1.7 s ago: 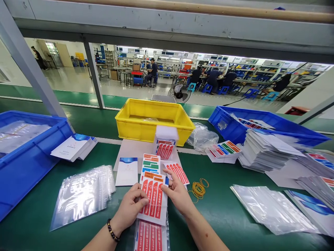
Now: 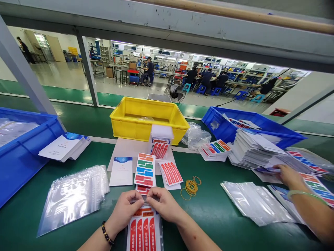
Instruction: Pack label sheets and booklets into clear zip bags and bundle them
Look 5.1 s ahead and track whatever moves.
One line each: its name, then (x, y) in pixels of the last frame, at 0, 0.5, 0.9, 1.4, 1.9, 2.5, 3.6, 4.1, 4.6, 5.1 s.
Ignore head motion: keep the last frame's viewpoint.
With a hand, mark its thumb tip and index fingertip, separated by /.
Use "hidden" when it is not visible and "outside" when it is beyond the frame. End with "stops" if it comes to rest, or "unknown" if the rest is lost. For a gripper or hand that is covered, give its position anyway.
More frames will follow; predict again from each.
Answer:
clear zip bag: (68, 201) (68, 201) (70, 195) (128, 207) (123, 217) (137, 218) (139, 221) (151, 215) stops
white and blue booklet: (122, 171) (122, 171) (122, 171) (122, 171) (122, 171) (122, 171) (118, 173) (115, 177) (119, 211) (125, 211)
multicolored label sheet: (145, 169) (145, 169) (145, 169) (145, 169) (145, 169) (145, 169) (145, 169) (145, 169) (144, 169) (137, 181)
left hand: (146, 200)/(142, 206) (118, 194)/(122, 189) (81, 200)/(72, 210) (122, 203)/(115, 218) (138, 196)/(136, 209) (137, 204)/(133, 213) (129, 223)/(128, 232) (105, 185)/(127, 194) (117, 202)/(125, 197) (121, 195)/(130, 198)
right hand: (147, 199)/(147, 205) (150, 196)/(150, 202) (150, 193)/(150, 199) (139, 203)/(134, 191) (141, 207)/(135, 201) (145, 199)/(144, 200) (123, 192)/(118, 181) (125, 190)/(119, 194) (150, 182)/(145, 175) (149, 190)/(139, 187)

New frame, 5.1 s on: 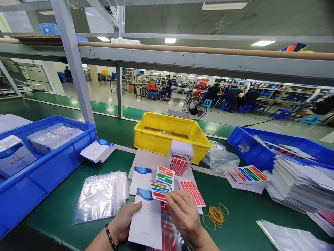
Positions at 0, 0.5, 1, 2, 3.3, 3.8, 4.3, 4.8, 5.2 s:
multicolored label sheet: (162, 189) (165, 182) (168, 175) (167, 185) (165, 183) (165, 184) (167, 173) (156, 223) (165, 220)
left hand: (144, 201)/(151, 207) (146, 208)/(152, 214) (146, 209)/(152, 216) (146, 209)/(152, 215) (148, 211)/(149, 217) (148, 210)/(149, 217) (147, 210)/(149, 219) (156, 210)/(159, 216) (169, 205)/(171, 210)
right hand: (172, 202)/(163, 195) (168, 197)/(165, 191) (177, 186)/(171, 187) (174, 178)/(177, 177) (173, 178)/(175, 174) (174, 176)/(174, 173) (178, 163)/(176, 168) (174, 191)/(174, 198) (192, 189)/(197, 193)

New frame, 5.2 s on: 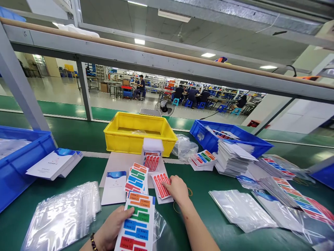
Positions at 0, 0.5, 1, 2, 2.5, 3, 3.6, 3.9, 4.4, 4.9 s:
clear zip bag: (159, 229) (159, 229) (159, 229) (138, 240) (136, 235) (138, 235) (137, 243) (138, 241) (135, 250) (135, 250)
multicolored label sheet: (136, 224) (132, 211) (131, 192) hidden hidden hidden hidden hidden hidden hidden
red label sheet: (162, 185) (155, 188) (133, 210) (144, 194) (133, 235) (137, 235) (136, 243) (138, 244) outside outside
clear zip bag: hidden hidden hidden (60, 220) (60, 220) (60, 220) (60, 220) (60, 220) (62, 216) (110, 225)
left hand: (139, 207)/(143, 210) (130, 194)/(137, 198) (137, 207)/(142, 208) (137, 217)/(137, 224) (135, 207)/(136, 213) (137, 207)/(131, 213) (136, 217)/(136, 219) (107, 206)/(107, 214) (74, 223)/(67, 238) (118, 232)/(114, 243)
right hand: (164, 182)/(168, 185) (160, 183)/(163, 190) (145, 197)/(146, 194) (154, 186)/(156, 184) (143, 205)/(144, 211) (145, 212)/(143, 209) (142, 217)/(142, 223) (144, 215)/(143, 219) (142, 205)/(143, 211) (123, 227)/(120, 213)

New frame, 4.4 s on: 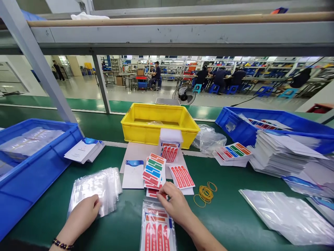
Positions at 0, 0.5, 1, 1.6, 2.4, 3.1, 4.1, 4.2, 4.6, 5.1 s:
clear zip bag: (91, 193) (130, 206) (130, 211) (135, 208) (136, 225) (161, 224) stops
white and blue booklet: (134, 174) (134, 174) (134, 174) (134, 174) (132, 175) (126, 206) (154, 226) (158, 226) (160, 229) (156, 217)
multicolored label sheet: (154, 169) (154, 169) (154, 169) (154, 169) (154, 169) (154, 169) (140, 209) (144, 209) (154, 199) (144, 185)
red label sheet: (182, 176) (182, 176) (182, 176) (182, 176) (182, 176) (182, 176) (177, 173) (181, 177) (180, 176) (157, 191)
left hand: (101, 200)/(96, 211) (137, 213)/(134, 222) (146, 202)/(142, 214) (142, 200)/(137, 210) (132, 228)/(131, 237) (120, 194)/(128, 198) (139, 200)/(144, 204) (143, 200)/(147, 204) (154, 191)/(157, 195) (148, 186)/(156, 188)
right hand: (159, 193)/(161, 199) (142, 210)/(139, 198) (146, 209)/(145, 213) (149, 212)/(145, 206) (138, 193)/(132, 186) (138, 195)/(134, 193) (174, 178)/(172, 181) (183, 172)/(184, 176) (187, 173)/(189, 177) (162, 187)/(168, 194)

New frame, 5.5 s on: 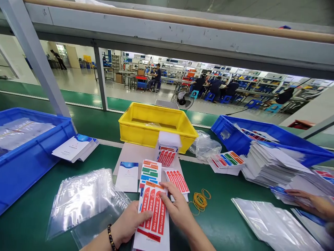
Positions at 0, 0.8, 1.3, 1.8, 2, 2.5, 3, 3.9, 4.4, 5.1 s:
clear zip bag: (154, 237) (150, 238) (148, 239) (149, 242) (149, 242) (151, 241) (151, 242) (150, 243) (145, 235) (151, 237)
red label sheet: (154, 209) (163, 192) (162, 193) (160, 199) (160, 196) (162, 193) (163, 194) (159, 199) (144, 239) (151, 242)
left hand: (155, 212)/(158, 211) (150, 211)/(153, 216) (146, 208)/(150, 213) (148, 210)/(151, 217) (147, 208)/(149, 215) (145, 206)/(151, 209) (147, 208)/(150, 215) (151, 204)/(151, 208) (150, 200)/(148, 202) (150, 209)/(146, 214)
right hand: (163, 193)/(160, 184) (174, 187)/(175, 186) (174, 183)/(172, 181) (170, 186)/(167, 181) (170, 186)/(167, 179) (171, 183)/(170, 175) (172, 185)/(170, 176) (166, 189)/(164, 183) (155, 217)/(148, 212) (157, 208)/(158, 213)

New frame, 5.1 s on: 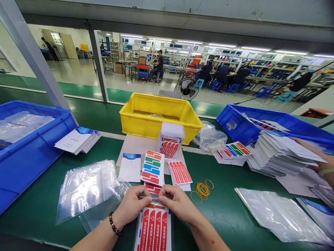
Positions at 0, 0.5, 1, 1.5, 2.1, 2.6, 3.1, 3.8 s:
clear zip bag: (154, 225) (154, 228) (152, 232) stops
clear zip bag: (102, 212) (102, 212) (114, 207) (114, 218) (111, 223) (113, 221) (109, 222) (103, 223)
left hand: (152, 198)/(149, 203) (151, 204)/(152, 203) (111, 212)/(109, 219) (132, 225)/(127, 234) (146, 201)/(140, 216) (144, 197)/(136, 211) unknown
right hand: (159, 198)/(161, 202) (158, 201)/(159, 207) (158, 191)/(158, 197) (140, 200)/(137, 191) (146, 206)/(145, 213) (148, 207)/(144, 198) (149, 231)/(156, 234) (131, 179)/(131, 177)

